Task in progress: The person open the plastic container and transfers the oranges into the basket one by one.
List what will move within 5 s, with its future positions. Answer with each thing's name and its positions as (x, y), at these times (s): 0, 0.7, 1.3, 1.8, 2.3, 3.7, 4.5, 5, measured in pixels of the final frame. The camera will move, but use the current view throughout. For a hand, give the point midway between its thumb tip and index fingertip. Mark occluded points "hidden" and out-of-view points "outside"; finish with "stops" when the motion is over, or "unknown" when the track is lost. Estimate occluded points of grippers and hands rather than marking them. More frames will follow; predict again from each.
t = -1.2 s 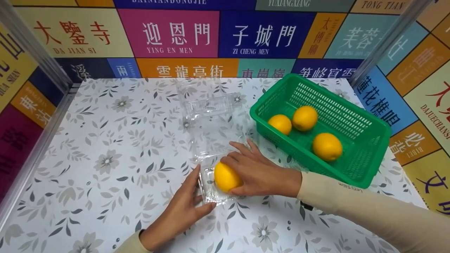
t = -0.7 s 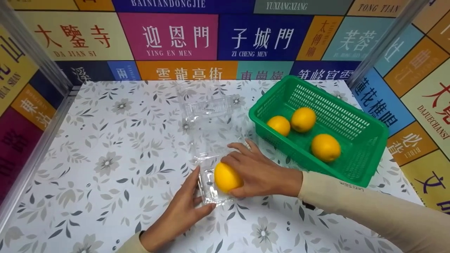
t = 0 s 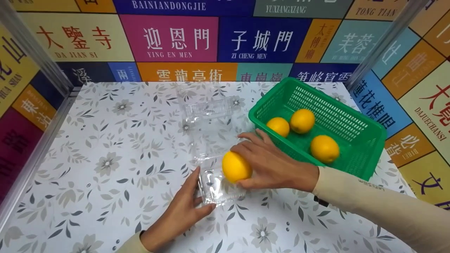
orange: (237, 167) (248, 150) (258, 136) (265, 124) (277, 112) (285, 105) (286, 106) (285, 111)
right hand: (239, 163) (250, 146) (259, 132) (267, 119) (278, 107) (287, 99) (288, 102) (288, 104)

